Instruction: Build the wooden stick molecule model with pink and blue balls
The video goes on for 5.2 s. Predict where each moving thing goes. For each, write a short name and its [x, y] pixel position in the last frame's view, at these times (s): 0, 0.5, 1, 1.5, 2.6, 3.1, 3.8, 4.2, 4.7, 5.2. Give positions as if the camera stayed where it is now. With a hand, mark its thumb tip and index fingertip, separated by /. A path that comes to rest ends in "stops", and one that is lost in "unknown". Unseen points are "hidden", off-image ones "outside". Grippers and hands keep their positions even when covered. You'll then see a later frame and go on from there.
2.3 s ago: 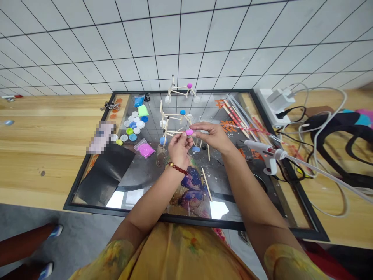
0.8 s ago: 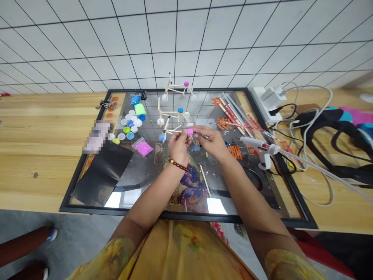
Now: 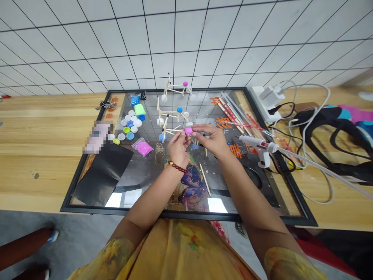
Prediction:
left hand: [187, 130]/[186, 131] [187, 130]/[186, 131] [193, 131]/[188, 132] [187, 131]/[187, 131] [189, 137]/[188, 133] [188, 133]/[188, 132] stops
right hand: [192, 133]/[191, 131] [193, 134]/[192, 133] [193, 136]/[190, 135] [189, 133]/[186, 128] [185, 136]/[186, 131] [192, 135]/[189, 131] [191, 133]/[188, 129] [191, 134]/[186, 128] [193, 131]/[188, 129] [193, 139]/[188, 125]

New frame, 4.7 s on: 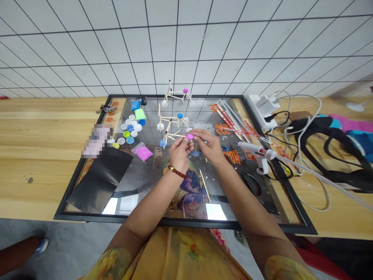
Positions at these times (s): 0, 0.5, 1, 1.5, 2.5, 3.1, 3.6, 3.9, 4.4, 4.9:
left hand: [189, 136]/[188, 137] [188, 136]/[187, 137] [188, 137]/[187, 137] [190, 137]/[189, 137] [167, 139]/[164, 127] [175, 151]/[167, 135] stops
right hand: [193, 137]/[188, 134] [193, 144]/[189, 131] [191, 146]/[186, 135] [194, 139]/[187, 136] [191, 144]/[188, 134] [192, 143]/[194, 127] [193, 141]/[191, 129] [190, 144]/[190, 127] [189, 137]/[187, 133] [190, 140]/[187, 130]

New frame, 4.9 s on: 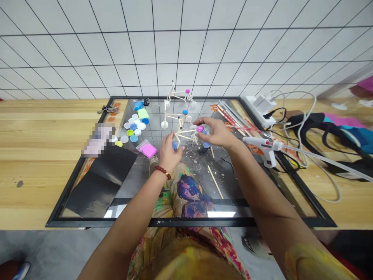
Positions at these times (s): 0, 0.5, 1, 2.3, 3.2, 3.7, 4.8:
wooden stick model with pink clay and blue caps: [188, 135] [188, 136] [190, 135] [194, 145] [190, 156] [185, 151] [187, 151]
left hand: [182, 147]/[175, 132] [182, 148]/[175, 132] [186, 148]/[177, 132] [185, 154]/[185, 152] [183, 169]/[182, 163] [181, 158]/[181, 156] [184, 164]/[183, 157]
right hand: [197, 135]/[193, 125] [198, 133]/[195, 131] [199, 133]/[196, 127] [212, 152]/[212, 147] [204, 165]/[201, 157] [204, 160]/[201, 154] [185, 158]/[186, 156]

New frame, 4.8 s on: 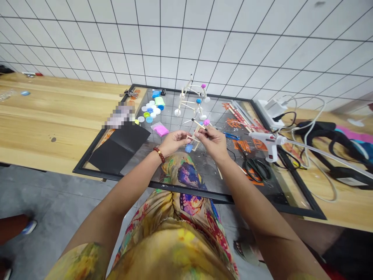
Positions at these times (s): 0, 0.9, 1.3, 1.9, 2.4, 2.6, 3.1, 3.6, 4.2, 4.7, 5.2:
wooden stick model with blue clay and white caps: [189, 107] [189, 107] [189, 107] [189, 106] [184, 100] [181, 101] [180, 106] stops
left hand: [193, 141]/[192, 138] [194, 142]/[193, 140] [193, 139]/[192, 139] [180, 112]/[177, 92] [183, 112]/[179, 108] [184, 112]/[179, 110] [177, 119]/[177, 107] [180, 132]/[180, 122] [192, 142]/[194, 139] [193, 134]/[195, 131] [191, 139]/[193, 135]
right hand: [195, 134]/[195, 135] [196, 138]/[199, 137] [197, 139]/[196, 138] [198, 138]/[197, 138] [203, 135]/[202, 129] [202, 136]/[200, 130] [203, 135]/[202, 129] [206, 133]/[204, 128] [210, 131]/[208, 130] [211, 129]/[209, 130] [204, 134]/[204, 137]

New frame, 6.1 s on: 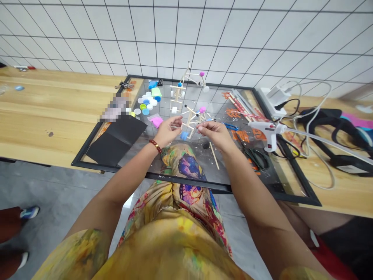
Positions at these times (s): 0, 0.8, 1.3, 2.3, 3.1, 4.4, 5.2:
left hand: [182, 130]/[183, 119] [182, 135]/[183, 119] [182, 136]/[185, 120] [179, 135]/[183, 113] [182, 131]/[181, 119] [181, 129]/[181, 121] [197, 132]/[200, 121]
right hand: [196, 129]/[196, 131] [198, 118]/[201, 106] [199, 117]/[198, 113] [199, 126]/[200, 111] [201, 123]/[203, 110] [207, 128]/[206, 119] [204, 124]/[202, 122]

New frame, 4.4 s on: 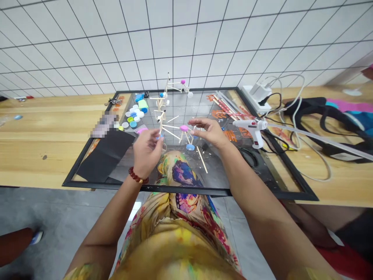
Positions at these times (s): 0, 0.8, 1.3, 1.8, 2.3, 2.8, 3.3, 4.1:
left hand: [162, 137]/[161, 129] [181, 137]/[183, 126] [180, 134]/[179, 132] [186, 129]/[185, 131] [183, 130]/[182, 133] [188, 131]/[187, 134] [187, 131]/[186, 135] [185, 135]/[184, 133]
right hand: [189, 133]/[189, 124] [186, 130]/[184, 128] [188, 132]/[187, 127] [188, 138]/[186, 132] [189, 134]/[184, 123] [187, 135]/[183, 130] [186, 136]/[182, 131] [195, 124]/[192, 127]

